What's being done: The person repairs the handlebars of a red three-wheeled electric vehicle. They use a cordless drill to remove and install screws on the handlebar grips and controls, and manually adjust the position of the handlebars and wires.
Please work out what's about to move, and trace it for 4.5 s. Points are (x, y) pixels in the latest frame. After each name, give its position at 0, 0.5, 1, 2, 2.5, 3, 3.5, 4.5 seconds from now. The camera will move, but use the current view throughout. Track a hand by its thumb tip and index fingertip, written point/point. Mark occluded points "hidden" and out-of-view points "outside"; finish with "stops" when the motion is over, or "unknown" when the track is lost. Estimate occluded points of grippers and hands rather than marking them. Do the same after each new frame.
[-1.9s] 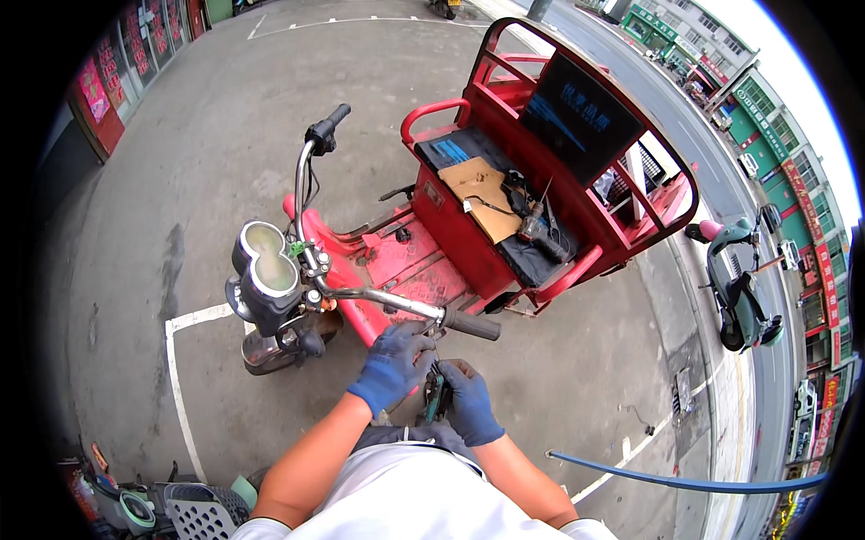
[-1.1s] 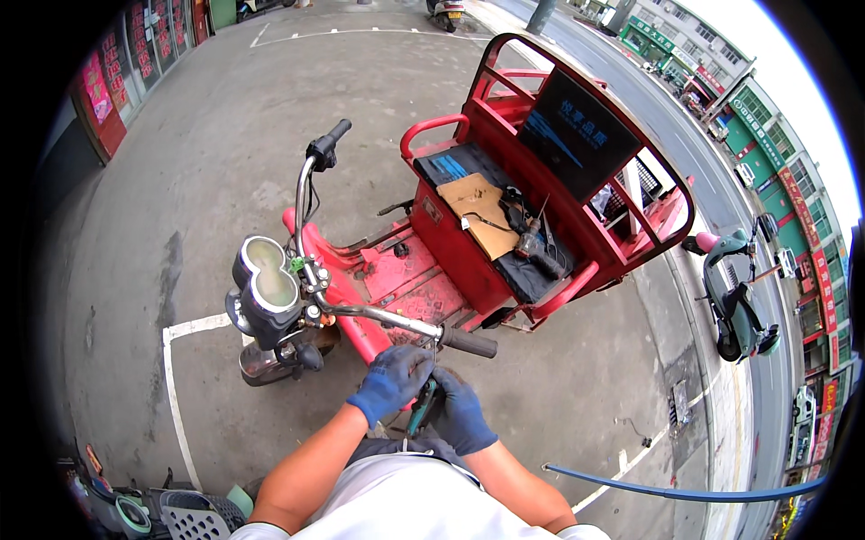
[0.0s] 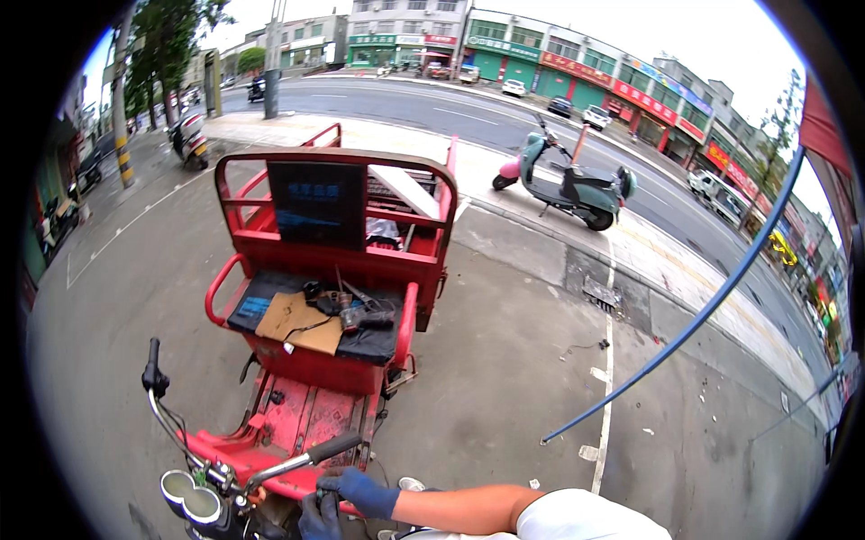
teal folding hex key set: hidden hidden hidden (340, 524) (327, 507) (346, 525) (344, 522) (351, 527)
left hand: (336, 511)/(320, 497) (311, 505)/(321, 495) (330, 532)/(335, 521) (319, 530)/(322, 512) (350, 528)/(354, 517) (351, 524)/(341, 512) (341, 519)/(354, 516) (346, 526)/(348, 528)
right hand: (318, 480)/(316, 484) (308, 488)/(302, 487) (310, 492)/(310, 499) (320, 503)/(319, 508) (327, 505)/(336, 511) (332, 496)/(313, 493) (325, 506)/(338, 508) (329, 505)/(332, 510)

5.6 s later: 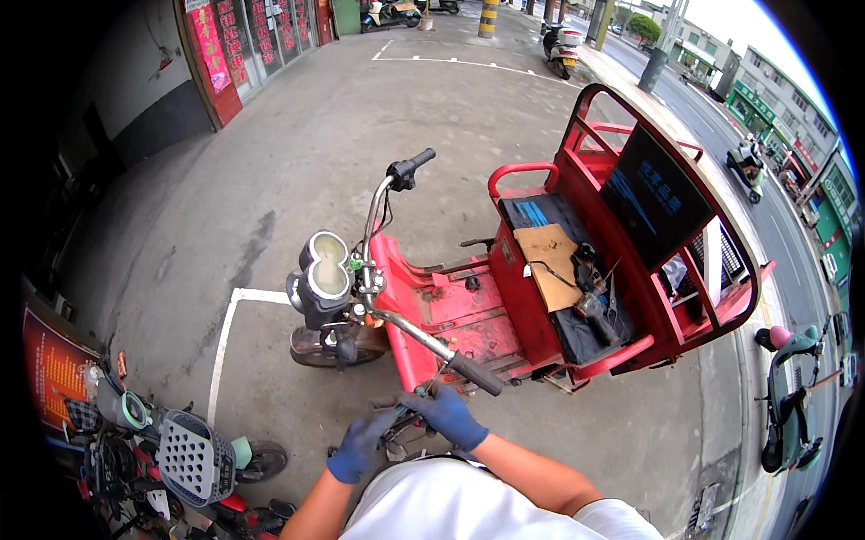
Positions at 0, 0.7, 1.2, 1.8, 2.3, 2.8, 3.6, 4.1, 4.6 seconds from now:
teal folding hex key set: (400, 420) (401, 424) (414, 429) (418, 428) (427, 431) (417, 426) (403, 415) (404, 420) (412, 424)
left hand: (386, 407)/(404, 415) (395, 406)/(411, 412) (449, 373)/(452, 370) (446, 367)/(446, 370) (445, 364)/(444, 367) (442, 365)/(442, 370) (450, 364)/(452, 367) (448, 365)/(453, 360) (437, 366)/(443, 367)
right hand: (406, 398)/(411, 399) (411, 400)/(409, 392) (417, 394)/(431, 392) (410, 392)/(426, 388) (411, 395)/(428, 389) (406, 392)/(420, 385) (412, 391)/(406, 389) (409, 392)/(409, 393) (403, 391)/(407, 398)

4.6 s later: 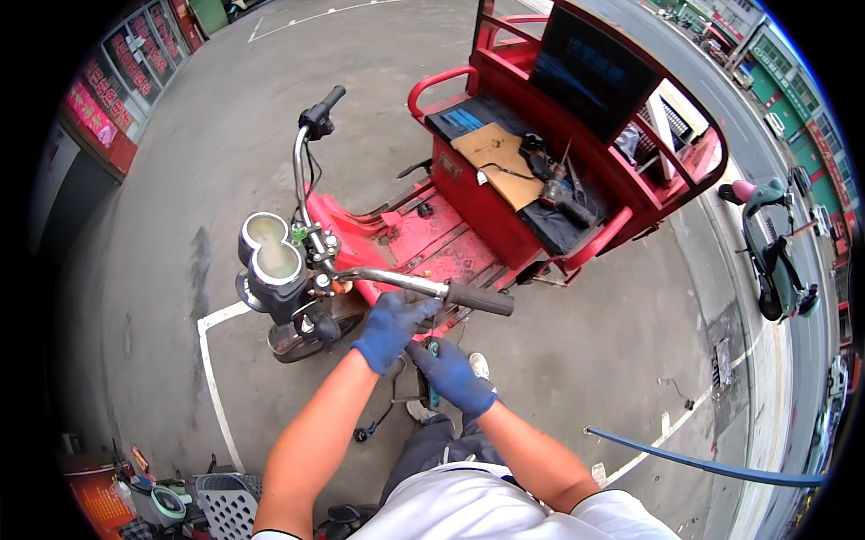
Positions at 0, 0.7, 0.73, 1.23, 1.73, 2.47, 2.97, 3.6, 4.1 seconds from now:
teal folding hex key set: (431, 378) (420, 367) (419, 365) (428, 364) (430, 362) (407, 372) (519, 367) (514, 270) (508, 213)
left hand: (434, 306)/(438, 304) (438, 304)/(444, 307) (438, 303)/(443, 307) (436, 305)/(442, 306) (443, 328)/(439, 312) (427, 344)/(441, 338) (431, 315)/(436, 308) (441, 290)/(445, 295) (426, 323)/(425, 320)
right hand: (408, 348)/(413, 353) (411, 356)/(410, 347) (409, 356)/(410, 346) (416, 361)/(414, 339) (419, 369)/(429, 356) (406, 389)/(411, 373) (515, 382)/(520, 363) (529, 244)/(528, 231) (517, 221)/(512, 212)

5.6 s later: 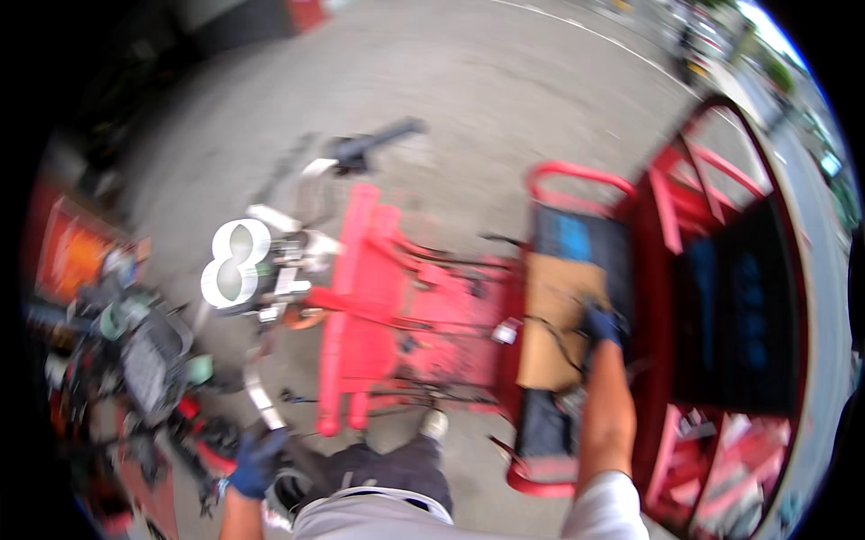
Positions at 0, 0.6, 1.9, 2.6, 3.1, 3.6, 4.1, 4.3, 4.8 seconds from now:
black switch housing with cable: (590, 358) (590, 358) (189, 468) (168, 441) (316, 403) (337, 419) (306, 427) stops
left hand: (291, 445)/(293, 435) (272, 435)/(276, 425) (214, 427)/(229, 399) (167, 459)/(166, 411) (217, 473)/(224, 454) (295, 435)/(304, 421) (317, 443)/(322, 442) (319, 442)/(325, 440) (328, 427)/(346, 412)
right hand: (589, 305)/(600, 311) (622, 335)/(619, 337) (196, 430)/(194, 413) (178, 466)/(142, 424) (322, 389)/(352, 351) (340, 433)/(355, 393) (307, 439)/(327, 398) (304, 440)/(317, 403) (314, 421)/(336, 406)

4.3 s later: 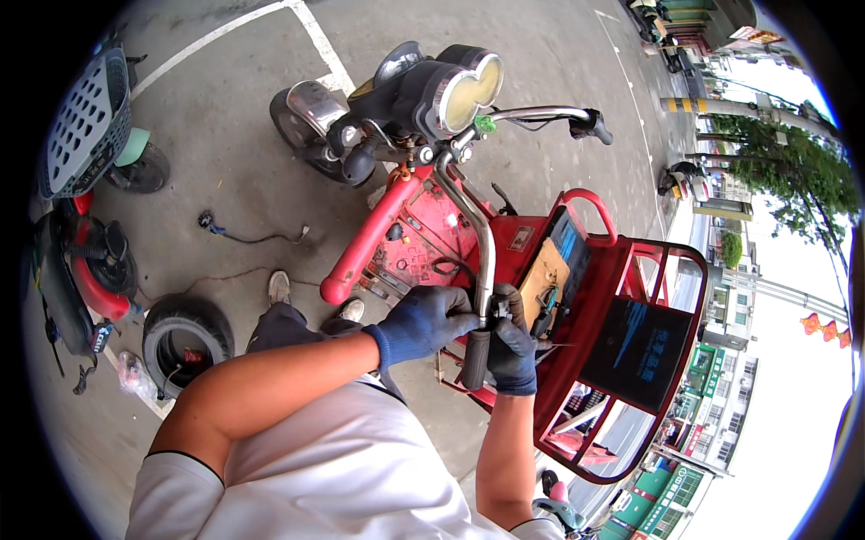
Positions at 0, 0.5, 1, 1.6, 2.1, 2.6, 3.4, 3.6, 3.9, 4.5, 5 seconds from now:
left hand: (475, 324)/(466, 322) (458, 308)/(467, 297) (483, 334)/(474, 319) (474, 317)/(476, 313) (468, 313)/(468, 305) (465, 337)/(478, 314) (468, 266)/(478, 287) (472, 266)/(493, 284) (474, 254)/(495, 274) (474, 253)/(501, 283) (459, 249)/(489, 289)
right hand: (510, 323)/(502, 287) (527, 308)/(496, 293) (529, 307)/(500, 290) (527, 305)/(496, 282) (519, 302)/(491, 279) (514, 302)/(490, 278) (502, 304)/(493, 285) (516, 304)/(500, 283) (487, 310)/(511, 289) (533, 323)/(528, 301) (512, 316)/(514, 300)

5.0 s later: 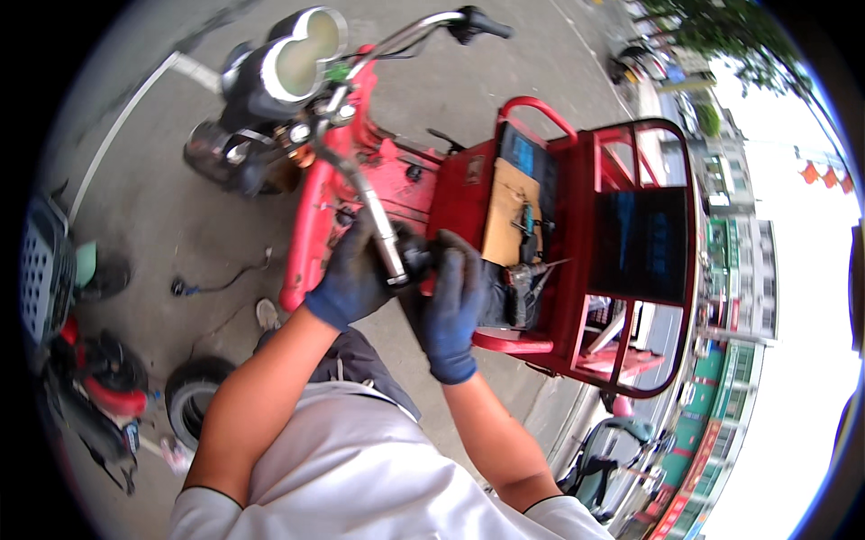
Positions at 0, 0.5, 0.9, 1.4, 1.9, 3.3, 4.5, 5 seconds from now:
black switch housing with cable: (409, 256) (351, 281) (338, 293) hidden hidden hidden (378, 259) (403, 254)
black switch housing cover: hidden (555, 223) (543, 231) (541, 232) (541, 231) (539, 232) (506, 265) (434, 287)
left hand: (353, 211)/(411, 238) (322, 240)/(353, 254) (323, 243)/(332, 264) (324, 236)/(333, 257) (318, 239)/(326, 262) (306, 261)/(316, 285) (312, 228)/(383, 239) (372, 212)/(421, 233)
right hand: (444, 258)/(445, 239) (547, 246)/(550, 245) (537, 235)/(555, 224) (544, 228)/(550, 227) (547, 230)/(549, 231) (540, 228)/(540, 229) (524, 245)/(481, 249) (445, 271)/(440, 258)

